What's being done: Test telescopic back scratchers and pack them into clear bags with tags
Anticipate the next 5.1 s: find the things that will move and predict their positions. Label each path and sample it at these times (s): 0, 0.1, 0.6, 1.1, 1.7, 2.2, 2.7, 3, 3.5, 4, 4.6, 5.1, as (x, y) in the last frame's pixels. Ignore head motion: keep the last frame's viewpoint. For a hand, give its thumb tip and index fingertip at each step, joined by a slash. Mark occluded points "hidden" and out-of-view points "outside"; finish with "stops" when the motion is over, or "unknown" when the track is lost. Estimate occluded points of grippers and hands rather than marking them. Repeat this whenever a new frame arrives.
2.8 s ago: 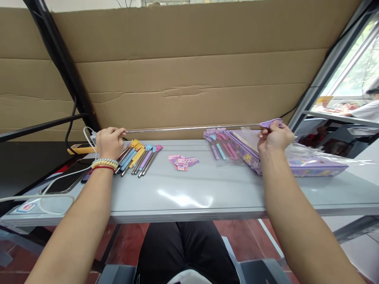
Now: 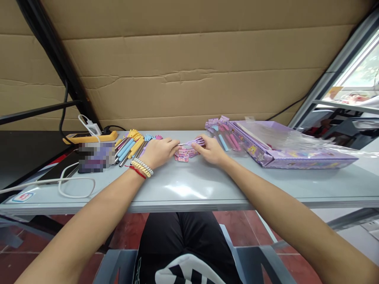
purple telescopic back scratcher: (179, 144) (180, 145) (184, 143) (182, 118) (189, 118) (184, 123) (184, 124) (184, 127) (175, 133) (174, 143) (180, 145) (183, 137)
left hand: (180, 147)/(176, 146) (180, 147)/(177, 146) (181, 146)/(181, 144) (133, 123)/(135, 124) (120, 121)/(123, 121) (124, 124)/(123, 123) (125, 125)/(121, 124) (127, 131)/(119, 137) (158, 137)/(154, 138) (172, 144)/(167, 145) (179, 146)/(176, 149) (169, 140)/(167, 143)
right hand: (192, 144)/(195, 145) (192, 143)/(195, 145) (197, 132)/(201, 143) (274, 104)/(264, 116) (302, 111)/(287, 118) (277, 115)/(275, 121) (275, 118)/(278, 122) (286, 113)/(278, 122) (216, 120)/(212, 136) (191, 140)/(194, 155) (192, 137)/(196, 146) (217, 119)/(221, 129)

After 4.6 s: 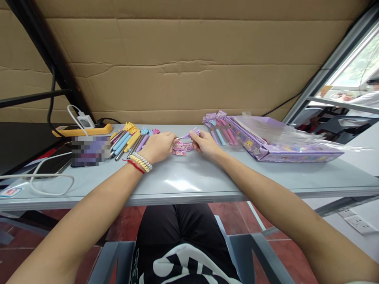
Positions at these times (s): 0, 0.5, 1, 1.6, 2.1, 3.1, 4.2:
purple telescopic back scratcher: (177, 139) (180, 131) (181, 114) (182, 116) (177, 117) (183, 121) (172, 139)
left hand: (176, 140)/(174, 143) (167, 134)/(165, 137) (118, 115)/(120, 117) (119, 118)/(121, 118) (119, 120)/(118, 119) (123, 124)/(117, 129) (168, 137)/(162, 141)
right hand: (190, 130)/(193, 140) (216, 112)/(219, 123) (286, 101)/(283, 111) (283, 108)/(277, 113) (267, 108)/(270, 110) (283, 106)/(280, 111) (187, 142)/(189, 137)

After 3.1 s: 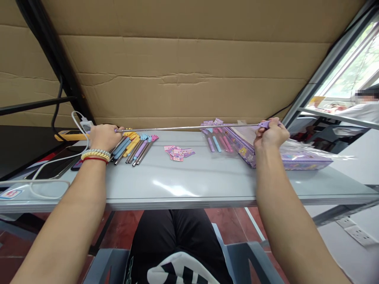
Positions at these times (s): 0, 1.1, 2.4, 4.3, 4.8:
purple telescopic back scratcher: (181, 128) (169, 145) (188, 138) (182, 135) (179, 133)
left hand: (123, 130)/(117, 135) (165, 143)/(160, 147) (188, 139)/(186, 146) (183, 137)/(180, 138) (182, 134)/(179, 136)
right hand: (274, 116)/(271, 121) (183, 148)/(185, 143) (192, 125)/(192, 138) unknown

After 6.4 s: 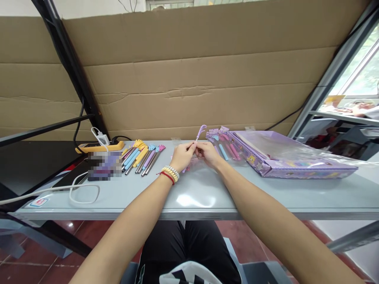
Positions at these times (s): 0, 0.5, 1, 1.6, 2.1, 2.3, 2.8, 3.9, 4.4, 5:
purple telescopic back scratcher: (195, 144) (212, 153) (211, 157) (208, 146) (211, 143) (210, 143) (205, 143) (198, 150) stops
clear plastic bag: (186, 154) (186, 153) (186, 155) (186, 141) (184, 122) (187, 124) (171, 126) (172, 140) (177, 139) (176, 136)
left hand: (196, 144)/(199, 152) (189, 156)/(187, 154) (193, 159)/(188, 159) (193, 148)/(185, 143) (194, 148)/(192, 140) (194, 151)/(192, 139) (186, 142)/(181, 135) (179, 144)/(165, 137) (179, 144)/(164, 134) (177, 142)/(162, 132)
right hand: (193, 143)/(197, 151) (200, 146)/(206, 150) (201, 167)/(208, 156) (199, 155)/(208, 149) (199, 148)/(209, 146) (198, 148)/(209, 146) (192, 146)/(205, 148) (194, 148)/(199, 156) (193, 146)/(197, 155) (192, 146)/(202, 159)

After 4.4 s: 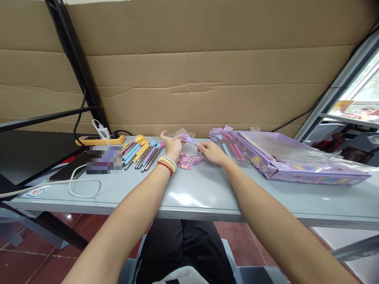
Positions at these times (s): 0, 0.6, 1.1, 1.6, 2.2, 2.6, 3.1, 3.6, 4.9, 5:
purple telescopic back scratcher: (200, 148) (201, 148) (202, 147) (204, 144) (203, 146) (202, 145) (204, 150) (202, 151) (194, 141) (193, 140)
clear plastic bag: (179, 136) (178, 133) (181, 133) (181, 133) (181, 133) (184, 135) (186, 134) (187, 136) (165, 126) (167, 123)
left hand: (181, 141)/(166, 130) (179, 139)/(164, 128) (181, 139)/(170, 126) (181, 140)/(168, 126) (185, 139)/(170, 125) (189, 142)/(177, 127) (192, 146)/(180, 126) (182, 127)/(186, 138) (179, 125)/(179, 131) (182, 126)/(182, 132)
right hand: (196, 144)/(199, 153) (194, 144)/(204, 157) (197, 142)/(208, 154) (200, 138)/(207, 152) (198, 141)/(207, 155) (197, 142)/(198, 146) (196, 145)/(193, 139) (196, 146)/(192, 141) (195, 141)/(199, 151) (195, 141)/(198, 150)

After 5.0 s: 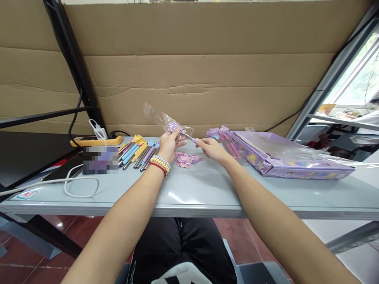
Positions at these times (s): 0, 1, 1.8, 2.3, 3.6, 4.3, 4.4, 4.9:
purple telescopic back scratcher: (192, 139) (184, 137) (177, 132) (177, 134) (177, 132) (187, 131) (189, 131) (189, 134)
clear plastic bag: (166, 122) (162, 124) (171, 127) (174, 130) (175, 130) (186, 126) (188, 125) (189, 131)
left hand: (181, 125)/(181, 131) (186, 129)/(184, 135) (187, 130)/(185, 136) (189, 135)/(189, 141) (187, 138)/(184, 139) (197, 147)/(196, 139) (197, 147)/(197, 140) (197, 146)/(196, 143)
right hand: (194, 139)/(197, 149) (197, 135)/(195, 137) (191, 155)/(194, 149) (190, 150)/(194, 144) (190, 151)/(192, 151) (192, 150)/(200, 145) (192, 151)/(199, 142) (192, 146)/(199, 137)

